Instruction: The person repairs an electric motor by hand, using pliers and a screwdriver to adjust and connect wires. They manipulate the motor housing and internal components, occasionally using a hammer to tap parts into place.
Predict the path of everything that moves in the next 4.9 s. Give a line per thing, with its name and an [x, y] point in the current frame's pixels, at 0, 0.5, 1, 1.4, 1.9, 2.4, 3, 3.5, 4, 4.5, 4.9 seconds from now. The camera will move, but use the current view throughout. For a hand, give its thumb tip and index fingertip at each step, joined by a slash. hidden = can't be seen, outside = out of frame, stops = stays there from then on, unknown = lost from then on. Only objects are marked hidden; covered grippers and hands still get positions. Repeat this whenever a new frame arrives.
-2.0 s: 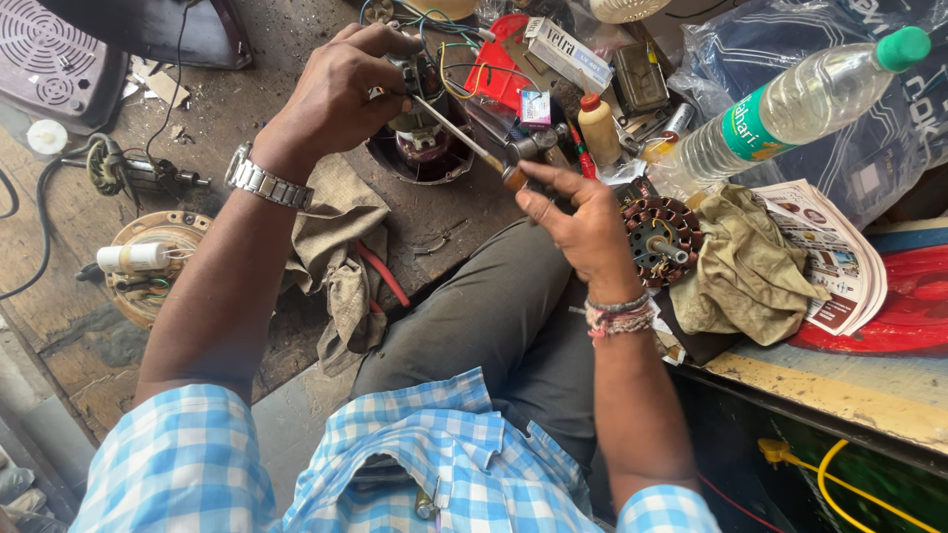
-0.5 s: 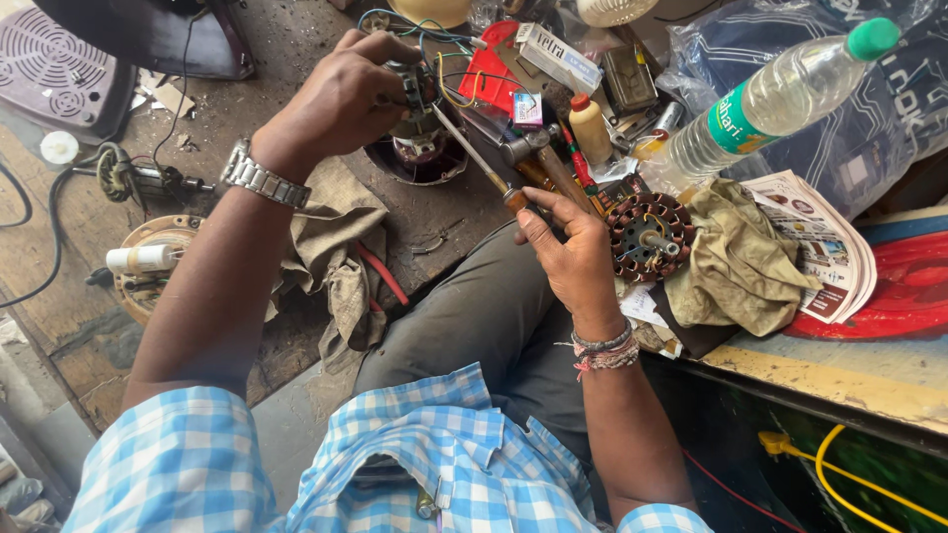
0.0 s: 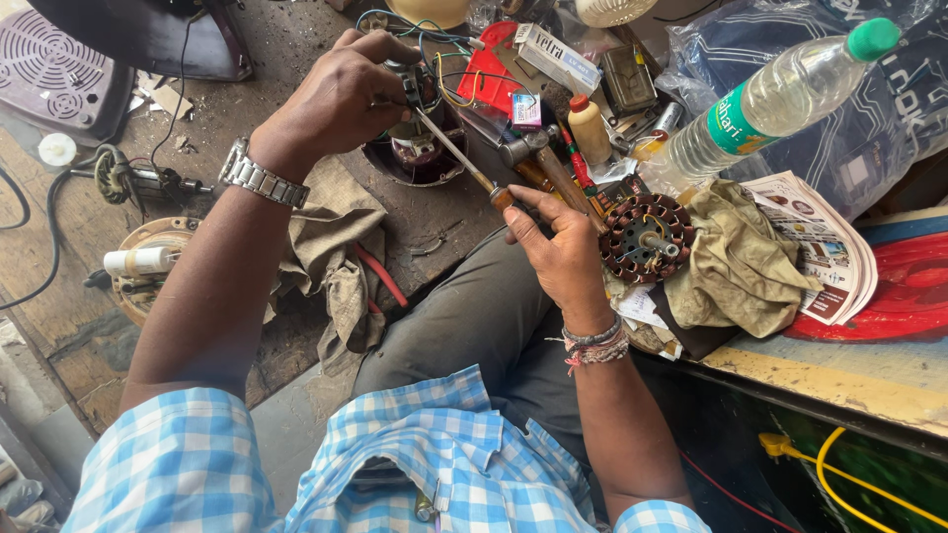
long screwdriver with orange and black handle: [478, 175] [488, 170] [477, 166] [516, 199] hidden hidden hidden hidden hidden hidden hidden
left hand: [405, 114]/[408, 104] [405, 114]/[411, 104] [405, 113]/[405, 105] [414, 120]/[413, 115] [411, 125]/[399, 121] [403, 123]/[409, 109] [410, 131]/[407, 114] [411, 133]/[409, 117] [403, 132]/[397, 113] [379, 88]/[374, 90] [361, 151]/[278, 55]
right hand: [508, 212]/[509, 189] [510, 204]/[519, 175] [500, 202]/[507, 176] [530, 237]/[539, 204] [453, 169]/[448, 139] [432, 117]/[416, 90] [438, 124]/[427, 98] [417, 138]/[436, 103] [419, 135]/[431, 103] [424, 137]/[430, 104] [442, 134]/[463, 107]

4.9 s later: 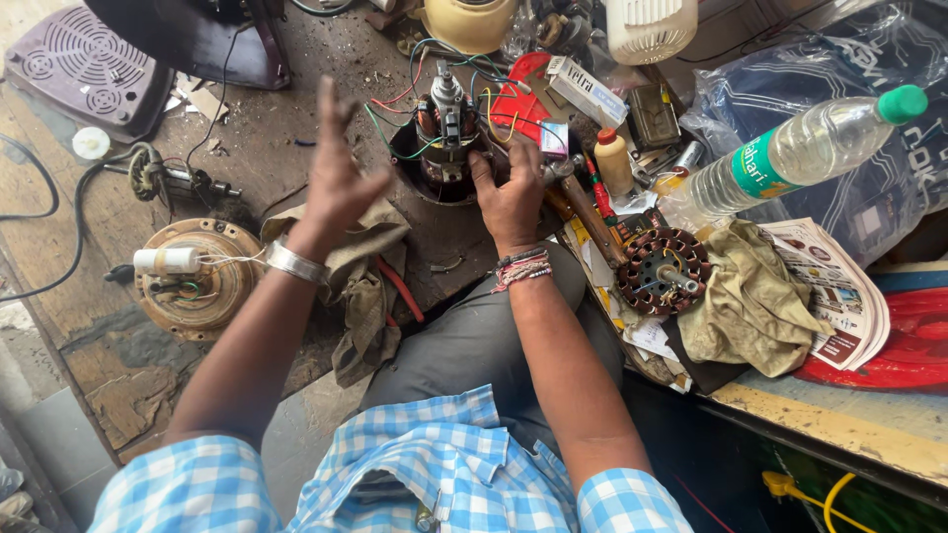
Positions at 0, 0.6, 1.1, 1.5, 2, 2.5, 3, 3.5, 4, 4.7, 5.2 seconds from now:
electric motor with coloured wires: [447, 121] [448, 119] [386, 65] [366, 151] [438, 199] [437, 212] [437, 204] [453, 186] [449, 194] [429, 200] [423, 197]
maroon motor housing: [441, 164] [450, 166] [447, 157] [363, 104] stops
left hand: [390, 166]/[323, 70] [468, 161]/[372, 54] [429, 111]/[275, 12] [401, 193]/[310, 76] [451, 209]/[391, 119] [452, 224]/[402, 118] [451, 214]/[420, 121] [471, 212]/[430, 118] [448, 244]/[440, 160] [445, 187]/[427, 180] [442, 174]/[425, 160]
right hand: [472, 156]/[495, 132] [452, 208]/[488, 133] [446, 209]/[491, 133] [466, 180]/[494, 132] [576, 189]/[596, 172] [523, 210]/[529, 199] [463, 200]/[475, 170] [474, 177]/[484, 167] [471, 186]/[479, 167] [476, 194]/[488, 175] [562, 217]/[576, 177]

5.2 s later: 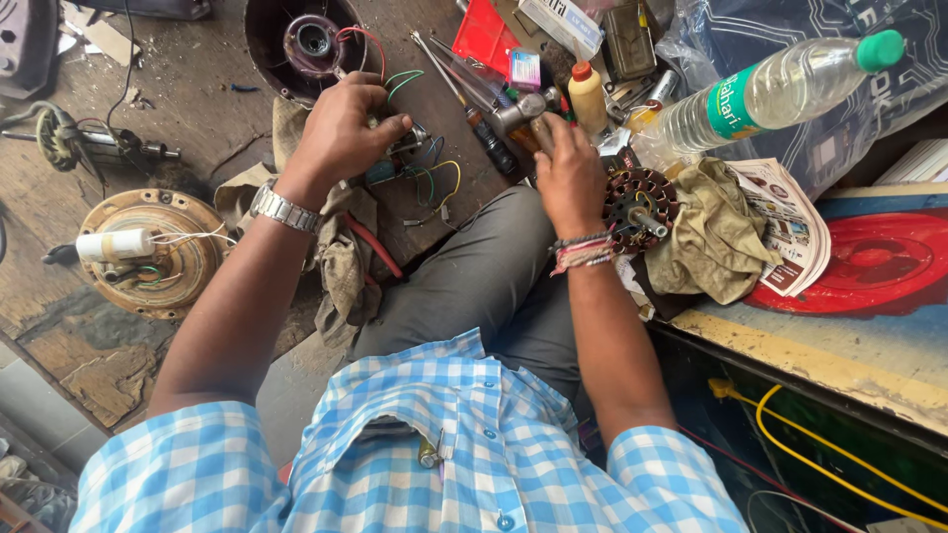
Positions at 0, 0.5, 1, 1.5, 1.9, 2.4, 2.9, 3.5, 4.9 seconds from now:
wooden-handled hammer: [545, 139] [483, 120] [472, 134] stops
small green screwdriver: hidden hidden hidden hidden hidden hidden [494, 111] [497, 124] [454, 129]
small pink and blue box: [524, 68] [495, 88] [489, 92] stops
right hand: [535, 158]/[548, 115] [470, 141]/[474, 114] [526, 46]/[526, 39] [535, 56]/[535, 49] [522, 58]/[535, 39] [527, 82]/[538, 46] [485, 113]/[495, 97] [504, 123]/[518, 100] [437, 130]/[448, 104]

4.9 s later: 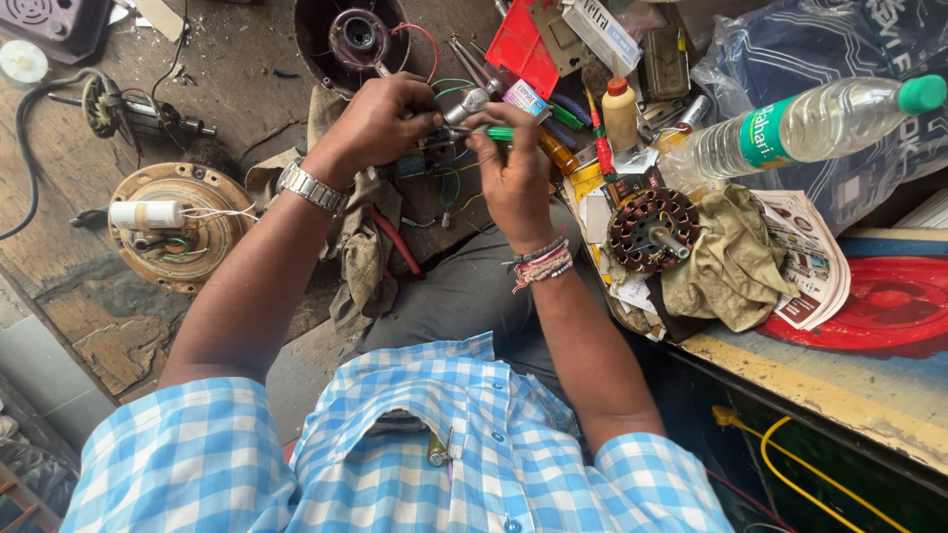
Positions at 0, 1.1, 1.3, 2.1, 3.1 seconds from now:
small green screwdriver: [490, 132] [460, 136] [463, 137] [487, 122] [509, 104]
right hand: [473, 132]/[487, 108] [457, 148]/[465, 140] [461, 141]/[469, 135] [468, 124]/[487, 111] [489, 109]/[514, 66]

